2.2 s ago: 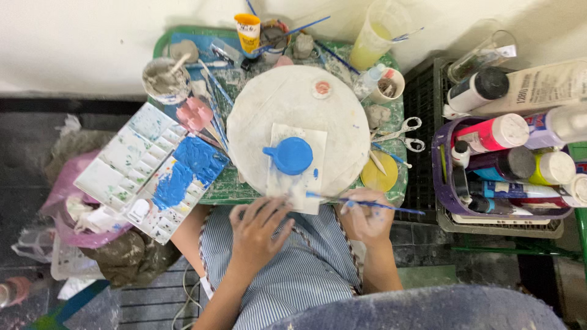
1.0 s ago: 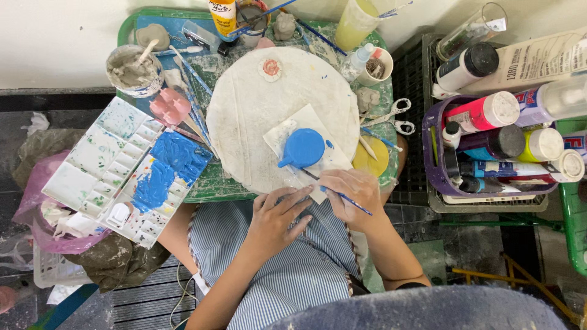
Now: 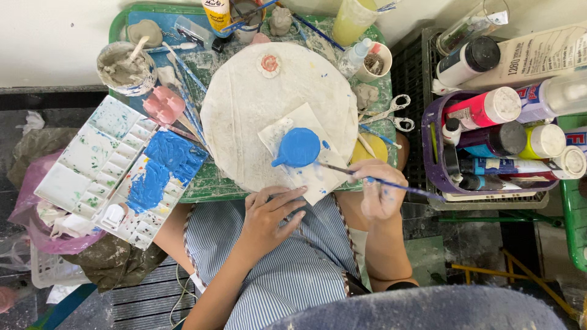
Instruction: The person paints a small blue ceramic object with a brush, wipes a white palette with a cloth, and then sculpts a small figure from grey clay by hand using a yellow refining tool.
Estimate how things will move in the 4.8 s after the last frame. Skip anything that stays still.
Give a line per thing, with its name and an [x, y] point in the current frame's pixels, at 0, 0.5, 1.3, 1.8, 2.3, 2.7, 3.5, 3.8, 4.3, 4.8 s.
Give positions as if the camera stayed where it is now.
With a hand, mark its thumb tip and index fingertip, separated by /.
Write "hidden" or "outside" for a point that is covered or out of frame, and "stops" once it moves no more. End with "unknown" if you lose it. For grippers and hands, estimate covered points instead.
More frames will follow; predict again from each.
blue-handled paintbrush: [376, 180] [353, 183] [400, 224] [433, 222] [483, 206] [315, 156] [330, 167] [336, 149] [340, 166] [333, 162]
round white turntable: [280, 119] [279, 120] [275, 220] [275, 220] [275, 220] [275, 220] [277, 176] [273, 159] [268, 143] [247, 146]
left hand: [302, 216]/[301, 206] [290, 213]/[286, 209] [215, 273]/[209, 266] unknown
right hand: [361, 174]/[353, 172] [348, 179]/[341, 179] [394, 224]/[394, 216] [426, 219]/[426, 214] [467, 201]/[470, 200] [309, 153]/[310, 151] [328, 164]/[325, 162] [331, 148]/[328, 145] [329, 160]/[325, 159] [329, 156]/[324, 154]

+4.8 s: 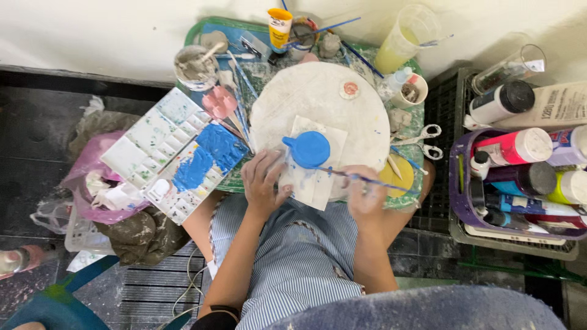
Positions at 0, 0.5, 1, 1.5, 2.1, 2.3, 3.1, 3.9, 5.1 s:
blue-handled paintbrush: [362, 179] [387, 167] [369, 174] [419, 183] [411, 182] [401, 184] [370, 194] [347, 210] [322, 213]
round white turntable: [319, 132] [349, 129] [377, 131] [419, 131] [381, 125] [381, 124] [376, 124] [357, 124] [282, 208]
small blue ceramic cup: [310, 149] [310, 149] [317, 150] [356, 151] [361, 140] [357, 142] [328, 151] [347, 152] [295, 217]
paint-stained white paper towel: [313, 164] [313, 164] [320, 165] [361, 157] [370, 143] [366, 146] [330, 165] [351, 158] [302, 227]
left hand: [292, 183]/[283, 163] [293, 182]/[282, 162] [297, 189]/[285, 167] [302, 196]/[298, 177] [332, 183]/[327, 154] [324, 180]/[321, 151] [304, 199]/[296, 174] [323, 212]/[323, 191] [285, 217]/[281, 208]
right hand: [359, 173]/[355, 170] [377, 164]/[374, 161] [366, 170]/[365, 166] [416, 179]/[409, 176] [398, 177]/[399, 173] [388, 179]/[391, 178] [355, 187]/[364, 187] [333, 199]/[345, 198] [327, 213]/[333, 211]

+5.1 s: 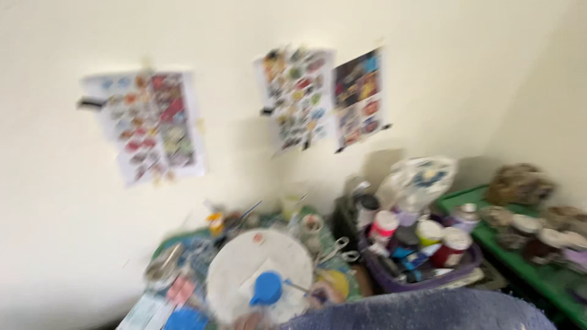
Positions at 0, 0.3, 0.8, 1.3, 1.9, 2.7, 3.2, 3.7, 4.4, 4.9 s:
blue-handled paintbrush: [307, 291] [311, 272] [305, 232] [311, 207] [305, 212] [307, 218] [312, 202] [316, 200] [308, 197] [307, 197]
round white turntable: [260, 277] [270, 250] [283, 208] [284, 204] stops
small blue ceramic cup: [268, 287] [268, 287] [255, 215] [246, 200] stops
paint-stained white paper towel: [273, 294] [273, 294] [256, 231] [238, 213] stops
left hand: [272, 302]/[268, 291] [291, 292]/[291, 286] [241, 247]/[238, 236] [255, 239]/[246, 228] [261, 243]/[250, 230] [257, 244]/[254, 230] [256, 245]/[257, 235] [255, 245]/[257, 236] [266, 252]/[265, 240] [271, 256]/[272, 243]
right hand: [312, 291]/[318, 289] [317, 275]/[320, 272] [299, 227]/[297, 222] [296, 205]/[297, 201] [297, 207]/[295, 207] [296, 212]/[291, 210] [308, 199]/[303, 199] [311, 196]/[305, 196] [296, 193]/[289, 199] [297, 196]/[291, 199]

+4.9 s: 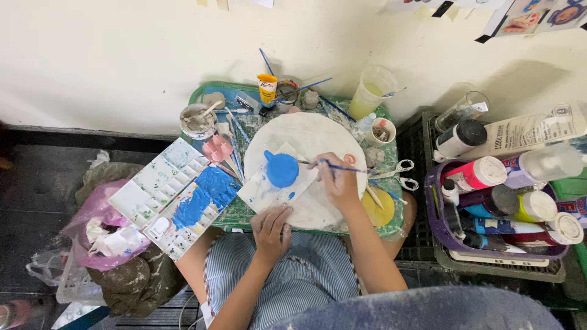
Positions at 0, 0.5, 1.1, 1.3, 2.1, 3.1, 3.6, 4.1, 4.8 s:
blue-handled paintbrush: [332, 166] [330, 167] [324, 165] [310, 171] [346, 199] [353, 181] [329, 207] [336, 206] [339, 214]
left hand: [287, 223]/[289, 210] [294, 228]/[297, 217] [293, 230]/[297, 218] stops
right hand: [321, 164]/[314, 167] [326, 164]/[319, 170] [309, 161]/[305, 167] [301, 166]/[298, 170] [335, 187]/[329, 186] [348, 182]/[343, 176] [329, 208]/[329, 206] [336, 209]/[334, 207] [332, 213]/[327, 210]

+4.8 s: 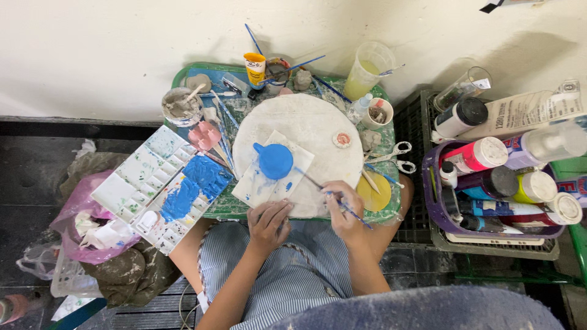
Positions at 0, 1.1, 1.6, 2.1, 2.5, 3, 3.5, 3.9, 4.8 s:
blue-handled paintbrush: [332, 197] [340, 193] [349, 200] [356, 205] [355, 197] [341, 193] [335, 193] [337, 194] [312, 219]
paint-stained white paper towel: [272, 173] [272, 173] [272, 173] [272, 173] [272, 173] [284, 182] [287, 179] [290, 184] [290, 184]
left hand: [284, 217]/[289, 207] [247, 219]/[236, 202] [263, 220]/[260, 208] [251, 219]/[249, 210] [251, 213]/[245, 201] [257, 205]/[247, 191] [268, 199]/[259, 183] [253, 210]/[249, 200] [265, 219]/[263, 208]
right hand: [324, 197]/[319, 193] [339, 199]/[330, 182] [348, 203]/[341, 188] [357, 204]/[348, 193] [351, 201]/[343, 189] [329, 202]/[328, 183] [325, 203]/[323, 184] [326, 202]/[324, 184] [311, 221]/[306, 213]

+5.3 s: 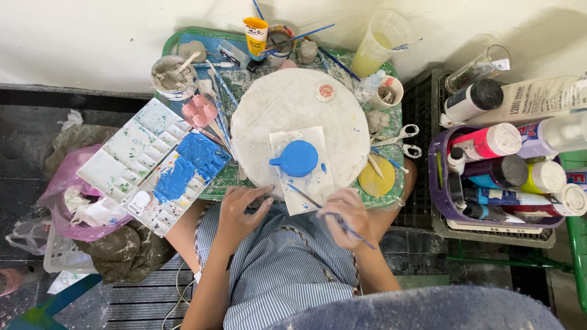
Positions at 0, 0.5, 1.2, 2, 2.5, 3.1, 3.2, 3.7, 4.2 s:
blue-handled paintbrush: [330, 215] [354, 207] [314, 141] [346, 139] [273, 201] [191, 182] [179, 186] [150, 184] [138, 187]
left hand: [270, 202]/[270, 187] [266, 200]/[266, 185] [282, 209]/[279, 193] [280, 207]/[277, 195] [272, 210]/[269, 197] [193, 191]/[199, 187] [177, 192]/[179, 189] [140, 199]/[133, 195] [140, 191]/[136, 187]
right hand: [331, 208]/[327, 207] [352, 204]/[348, 201] [294, 181]/[305, 146] [316, 172]/[335, 143] [280, 218]/[286, 211] [298, 215]/[307, 192] [324, 196]/[331, 179] [359, 175]/[360, 166] [357, 175]/[358, 165]

